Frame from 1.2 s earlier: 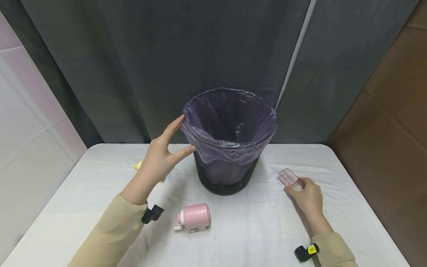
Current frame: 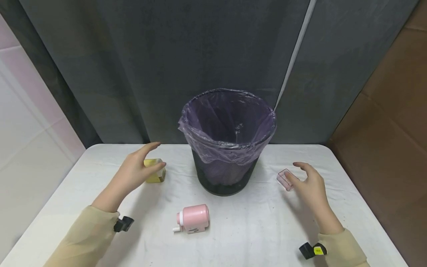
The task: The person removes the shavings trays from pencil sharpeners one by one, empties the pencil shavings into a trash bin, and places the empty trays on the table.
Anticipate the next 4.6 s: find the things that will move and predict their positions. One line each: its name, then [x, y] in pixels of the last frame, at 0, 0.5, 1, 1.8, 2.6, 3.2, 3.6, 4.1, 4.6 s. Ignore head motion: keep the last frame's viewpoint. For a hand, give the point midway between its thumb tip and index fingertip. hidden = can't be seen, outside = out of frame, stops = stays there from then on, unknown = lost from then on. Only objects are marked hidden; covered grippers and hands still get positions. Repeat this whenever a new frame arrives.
yellow pencil sharpener: [154, 171] [154, 171] [154, 171] [154, 171] [154, 172] [158, 175] [164, 174] [170, 177] [174, 181]
left hand: [155, 152] [149, 158] [147, 163] [147, 165] [147, 168] [151, 168] [156, 167] [163, 171] [168, 177]
right hand: [280, 167] [273, 163] [265, 166] [252, 170] [249, 172] [246, 174] [245, 178] [241, 182] [234, 187]

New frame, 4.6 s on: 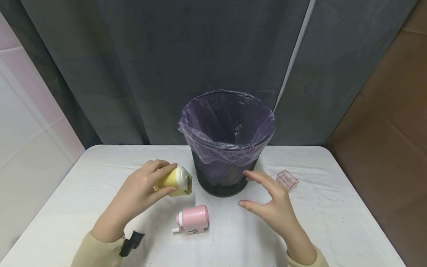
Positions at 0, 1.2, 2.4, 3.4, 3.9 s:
yellow pencil sharpener: [175, 181] [194, 192] [202, 204] stops
clear yellow shavings tray: [188, 185] [210, 198] [222, 211] stops
left hand: [168, 177] [187, 189] [197, 202] stops
right hand: [233, 188] [215, 198] [207, 209] [210, 209] [211, 209]

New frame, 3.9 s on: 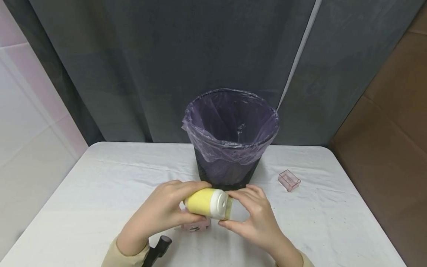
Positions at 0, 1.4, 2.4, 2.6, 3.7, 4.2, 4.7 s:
yellow pencil sharpener: [206, 203] [204, 205] [203, 205] [203, 204] [181, 185] [177, 182] [170, 183]
clear yellow shavings tray: [228, 208] [226, 210] [227, 210] [227, 210] [236, 193] [244, 187] [249, 185]
left hand: [199, 203] [198, 206] [196, 204] [196, 204] [174, 188] [171, 184] [164, 184]
right hand: [214, 207] [214, 210] [215, 211] [215, 211] [235, 195] [243, 191] [248, 189]

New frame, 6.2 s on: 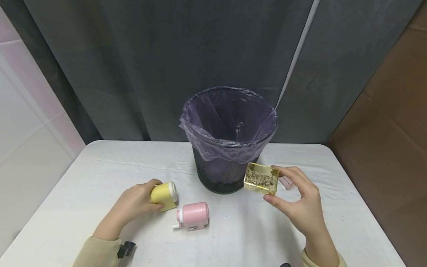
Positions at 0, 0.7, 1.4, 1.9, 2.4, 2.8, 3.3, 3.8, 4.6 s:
clear yellow shavings tray: [261, 179] [268, 175] [272, 166] [275, 156] [276, 140] [273, 130] [270, 122] [267, 115] [264, 105]
left hand: [155, 196] [158, 195] [164, 166] [169, 143] [182, 134] [186, 133] stops
right hand: [259, 182] [266, 179] [270, 171] [274, 161] [274, 145] [272, 136] [268, 126] [265, 118] [260, 108]

